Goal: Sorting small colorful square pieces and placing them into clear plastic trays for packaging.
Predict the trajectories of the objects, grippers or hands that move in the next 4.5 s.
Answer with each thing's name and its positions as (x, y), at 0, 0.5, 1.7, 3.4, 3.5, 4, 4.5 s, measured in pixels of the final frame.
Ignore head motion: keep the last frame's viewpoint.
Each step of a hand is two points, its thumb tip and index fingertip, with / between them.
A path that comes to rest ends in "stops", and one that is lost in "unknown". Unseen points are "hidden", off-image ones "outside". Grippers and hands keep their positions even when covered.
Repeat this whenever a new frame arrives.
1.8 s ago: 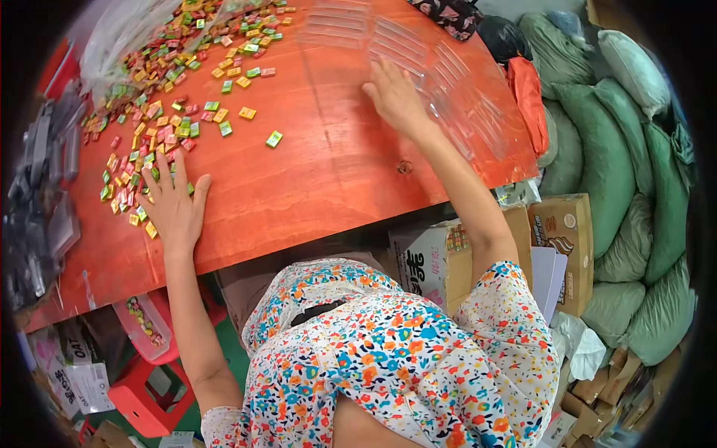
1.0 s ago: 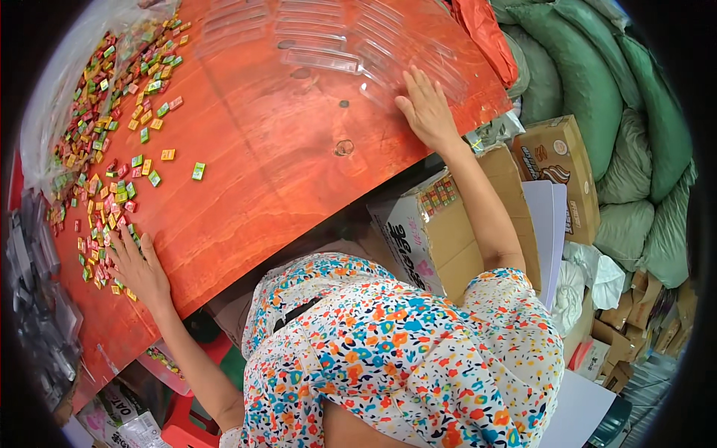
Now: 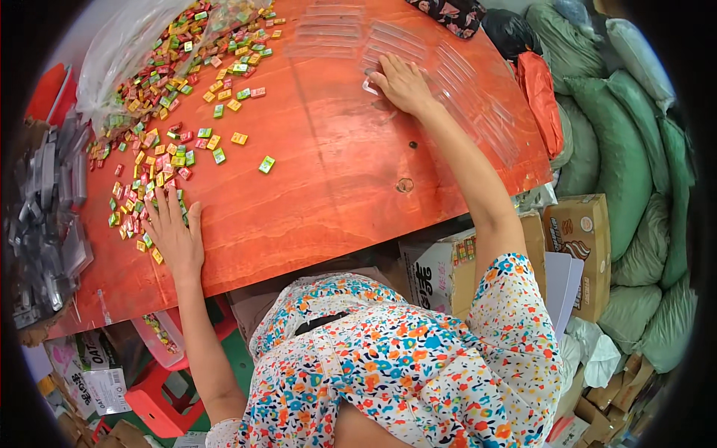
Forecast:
right hand: (368, 78)/(379, 55) (361, 78)/(378, 57) (195, 206)/(171, 183) (251, 154)/(236, 146) (252, 153)/(238, 147) (239, 155)/(232, 139) (261, 122)/(248, 111)

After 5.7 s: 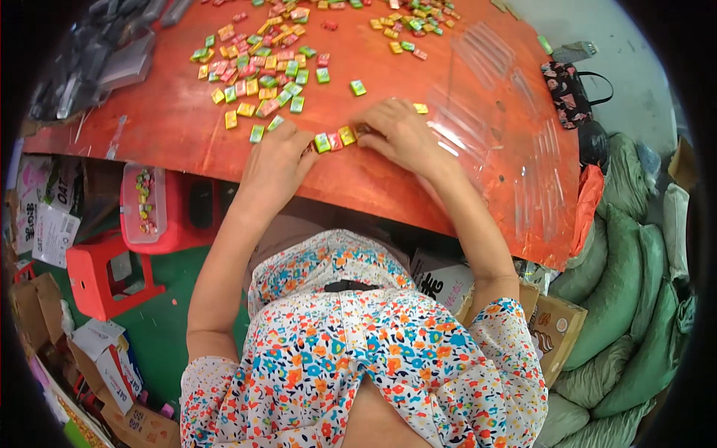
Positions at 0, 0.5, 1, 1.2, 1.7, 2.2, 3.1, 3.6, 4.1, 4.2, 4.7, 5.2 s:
green wrapped candy: (322, 142) (320, 145) (320, 145) (320, 145) (320, 145) (320, 145) (320, 145) (320, 145) (314, 153) (313, 154) (310, 152) (319, 148)
red wrapped candy: (334, 141) (334, 141) (334, 141) (334, 141) (334, 141) (334, 141) (334, 141) (334, 141) (321, 146) (321, 146) (318, 147) (323, 143)
yellow wrapped candy: hidden hidden (370, 127) (368, 127) (368, 127) (367, 128) (366, 128) (354, 135) stops
red wrapped candy: hidden (312, 146) (314, 147) (309, 146) (311, 145) (311, 145) (378, 124) (365, 132) stops
green wrapped candy: hidden hidden hidden hidden hidden hidden hidden (395, 120) (395, 122) (395, 122) (395, 124) (380, 133)
left hand: (311, 155)/(306, 143) (319, 162)/(314, 131) (330, 156)/(319, 122) (315, 161)/(300, 126) (315, 162)/(300, 130) (311, 164)/(300, 130) (366, 140)/(356, 124) (311, 165)/(295, 128) (326, 157)/(315, 132) (327, 156)/(315, 129) (319, 163)/(304, 130) (329, 153)/(322, 124)
right hand: (359, 142)/(355, 120) (399, 58)/(392, 45) (374, 131)/(366, 110) (393, 134)/(389, 108) (397, 126)/(388, 109) (332, 151)/(324, 124) (379, 130)/(375, 110) (392, 134)/(388, 105) (365, 142)/(361, 119) (372, 137)/(369, 112) (394, 128)/(392, 110) (374, 142)/(366, 118)

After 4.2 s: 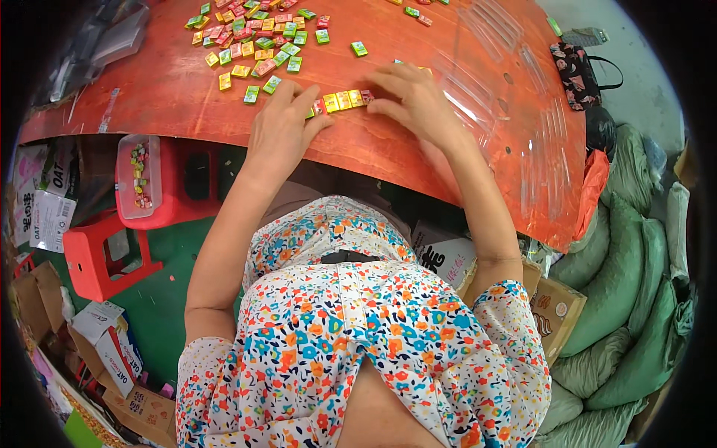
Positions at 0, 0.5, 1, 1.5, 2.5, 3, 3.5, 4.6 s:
green wrapped candy: (310, 111) (308, 110) (317, 107) hidden hidden hidden (439, 59) (439, 59)
red wrapped candy: (319, 106) (316, 109) (323, 105) hidden hidden hidden (447, 65) (447, 65)
yellow wrapped candy: (332, 103) (332, 103) (344, 100) (463, 85) hidden hidden (455, 71) (455, 71)
yellow wrapped candy: (344, 101) (344, 101) (357, 97) (471, 90) hidden hidden (463, 77) (463, 77)
yellow wrapped candy: (355, 99) (355, 99) (358, 97) (460, 92) hidden hidden (470, 83) (470, 83)
red wrapped candy: (366, 97) (366, 98) (368, 97) (465, 97) hidden hidden (477, 89) (477, 89)
green wrapped candy: (398, 86) (398, 88) (382, 96) (478, 103) hidden hidden (483, 95) (483, 95)
left hand: (326, 119)/(314, 91) (317, 126)/(303, 93) (328, 116)/(321, 87) (430, 86)/(432, 71) (446, 117)/(454, 67) (434, 106)/(429, 46) (284, 82)/(256, 41) (311, 119)/(307, 101)
right hand: (373, 101)/(371, 76) (397, 93)/(395, 75) (376, 106)/(368, 82) (460, 104)/(464, 87) (457, 105)/(466, 76) (449, 83)/(456, 54) (295, 71)/(282, 39) (357, 78)/(354, 68)

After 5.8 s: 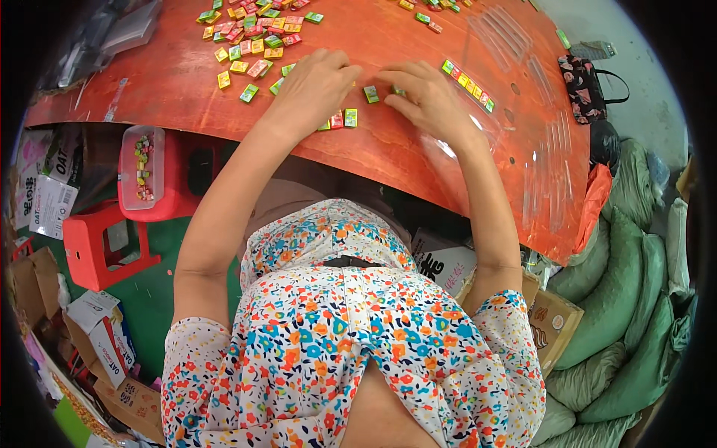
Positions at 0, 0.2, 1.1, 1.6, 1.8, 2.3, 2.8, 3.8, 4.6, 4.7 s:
green wrapped candy: (325, 124) (325, 124) (325, 124) (325, 124) (325, 124) (325, 124) (324, 120) (457, 100) hidden hidden
red wrapped candy: (336, 119) (336, 119) (336, 119) (336, 119) (336, 119) (336, 119) (337, 118) (463, 106) hidden hidden
green wrapped candy: (351, 118) (351, 118) (351, 118) (351, 118) (351, 118) (351, 118) (350, 118) (469, 112) stops
green wrapped candy: hidden hidden (368, 113) (365, 119) (365, 118) (365, 118) (363, 117) (474, 119) stops
yellow wrapped candy: hidden hidden hidden hidden hidden (377, 117) (375, 118) (483, 124) hidden hidden
green wrapped candy: hidden hidden hidden hidden hidden (398, 99) (387, 116) (498, 129) hidden hidden
left hand: (347, 86)/(352, 67) (318, 106)/(323, 86) (317, 132)/(319, 103) (364, 129)/(360, 111) (359, 129)/(359, 103) (298, 125)/(292, 98) (324, 137)/(319, 104) (458, 109)/(458, 96) (451, 149)/(464, 96) (451, 149)/(464, 96)
right hand: (388, 93)/(381, 75) (382, 108)/(371, 89) (430, 75)/(426, 66) (402, 97)/(403, 87) (381, 108)/(385, 98) (405, 104)/(396, 85) (384, 131)/(378, 101) (478, 130)/(484, 113) (470, 144)/(483, 115) (469, 144)/(483, 115)

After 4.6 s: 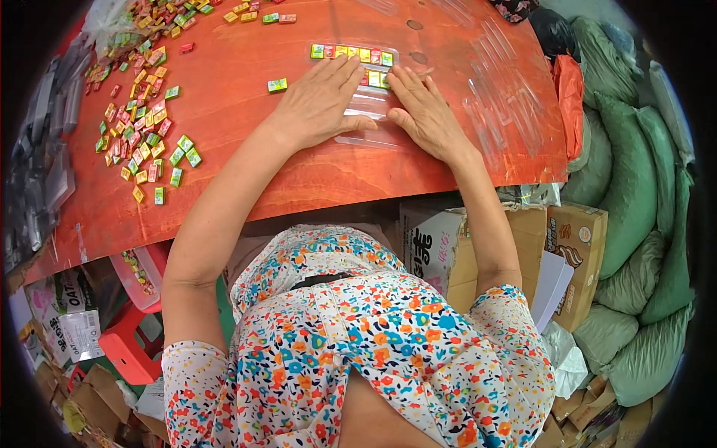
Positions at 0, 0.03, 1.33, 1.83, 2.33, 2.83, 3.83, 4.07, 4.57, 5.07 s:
green wrapped candy: hidden hidden hidden hidden (353, 73) (353, 73) (353, 73) (352, 72) (340, 68) (332, 70)
red wrapped candy: hidden hidden hidden hidden (365, 75) (365, 75) (365, 75) (363, 74) (352, 68) (345, 68)
green wrapped candy: (374, 78) (374, 79) hidden hidden (375, 77) (375, 77) (375, 77) (375, 76) (364, 68) (355, 68)
yellow wrapped candy: hidden hidden hidden hidden (341, 72) (341, 72) (341, 72) (340, 72) (328, 69) (320, 72)
green wrapped candy: (384, 81) (384, 80) (382, 78) (275, 62) (238, 79) (203, 100) stops
yellow wrapped candy: hidden hidden hidden hidden (388, 83) (391, 82) (397, 81) (397, 79) (386, 69) (378, 66)
green wrapped candy: hidden hidden hidden hidden (399, 86) hidden hidden (407, 83) (397, 70) (389, 65)
red wrapped candy: hidden hidden hidden hidden hidden (388, 78) (387, 77) (387, 77) (375, 68) (367, 67)
clear plastic tray: (370, 81) (370, 81) (370, 81) (370, 81) (370, 81) (370, 81) (370, 81) (369, 76) (359, 70) (353, 69)
left hand: (369, 128)/(357, 65) (370, 129)/(357, 65) (388, 130)/(371, 71) (354, 166)/(326, 107) (308, 177)/(286, 134) (304, 177)/(286, 138) (304, 176)/(285, 139) (304, 173)/(290, 134) (346, 137)/(328, 92) (347, 141)/(330, 95)
right hand: (387, 112)/(390, 72) (387, 113)/(390, 72) (395, 79)/(397, 70) (273, 51)/(277, 46) (173, 124)/(166, 120) (385, 60)/(385, 58) (400, 72)/(403, 67) (417, 81)/(423, 74) (404, 69)/(412, 67) (404, 99)/(402, 87)

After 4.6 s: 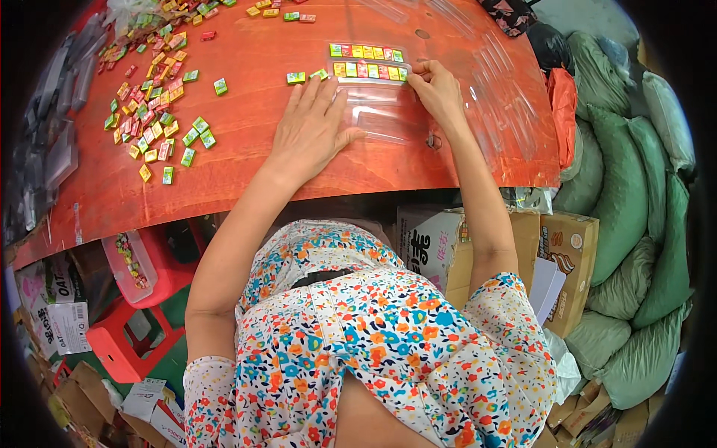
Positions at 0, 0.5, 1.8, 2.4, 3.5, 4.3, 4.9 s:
left hand: (355, 133)/(340, 89) (355, 136)/(341, 92) (198, 147)/(144, 134) (202, 155)/(174, 125) (229, 180)/(214, 172) (217, 143)/(221, 123) (229, 165)/(226, 154)
right hand: (409, 74)/(417, 73) (409, 101)/(408, 89) (150, 116)/(138, 98) (260, 100)/(243, 78) (277, 156)/(263, 143) (253, 149)/(257, 131) (265, 142)/(256, 124)

